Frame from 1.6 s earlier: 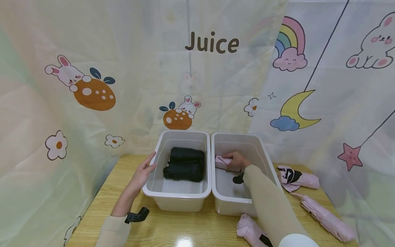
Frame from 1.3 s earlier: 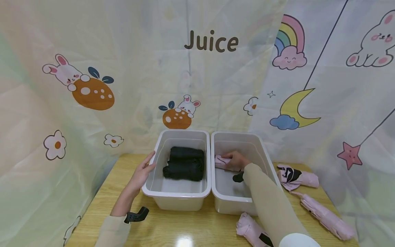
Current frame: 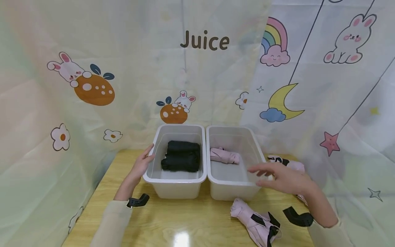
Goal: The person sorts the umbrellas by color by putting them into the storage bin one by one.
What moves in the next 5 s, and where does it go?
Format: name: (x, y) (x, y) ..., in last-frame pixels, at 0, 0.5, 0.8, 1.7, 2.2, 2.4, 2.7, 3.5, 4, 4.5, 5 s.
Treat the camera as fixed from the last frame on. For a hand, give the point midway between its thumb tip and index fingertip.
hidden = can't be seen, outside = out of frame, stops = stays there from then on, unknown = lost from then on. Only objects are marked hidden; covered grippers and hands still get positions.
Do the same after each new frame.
pink folded umbrella with black trim: (254, 222) (254, 222) (249, 221) (252, 219) (252, 215) (256, 210) (259, 175) (233, 145) (228, 152) (226, 158) (226, 162)
right hand: (253, 175) (250, 213) (243, 219) (250, 221) (253, 217) (258, 212) (263, 178) (231, 145) (226, 151) (224, 158) (224, 161)

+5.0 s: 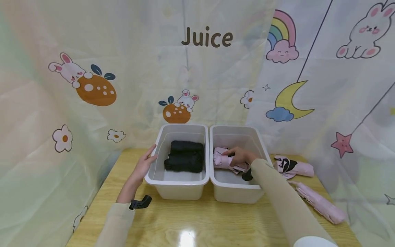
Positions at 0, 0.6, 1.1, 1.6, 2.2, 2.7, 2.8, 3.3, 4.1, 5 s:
slim pink folded umbrella: (320, 203) (320, 203) (320, 203) (320, 203) (320, 203) (320, 203) (319, 203) (318, 203) (314, 170) (257, 135)
right hand: (228, 162) (229, 163) (230, 163) (240, 141) (286, 163) (309, 192) (310, 195) (315, 200) (315, 171) (257, 136)

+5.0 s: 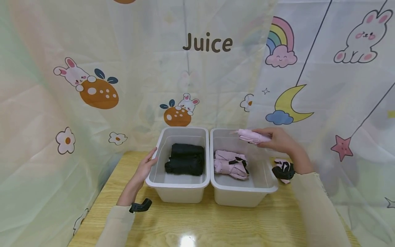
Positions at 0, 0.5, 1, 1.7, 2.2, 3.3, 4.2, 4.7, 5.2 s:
slim pink folded umbrella: (256, 137) (236, 140) (232, 147) (229, 151) (228, 150) (232, 150) stops
right hand: (256, 139) (237, 142) (233, 147) (229, 153) (232, 149) (256, 128) (295, 164) (293, 171) (290, 171)

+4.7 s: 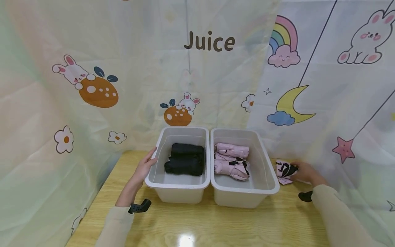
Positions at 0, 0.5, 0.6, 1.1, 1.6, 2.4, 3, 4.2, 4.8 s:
pink folded umbrella with black patch: (291, 170) (289, 171) (288, 171) (289, 164) (289, 147) (249, 138) (232, 150) (231, 155) hidden
right hand: (293, 173) (290, 172) (290, 172) (290, 166) (289, 148) (248, 139) (232, 148) (228, 155) unknown

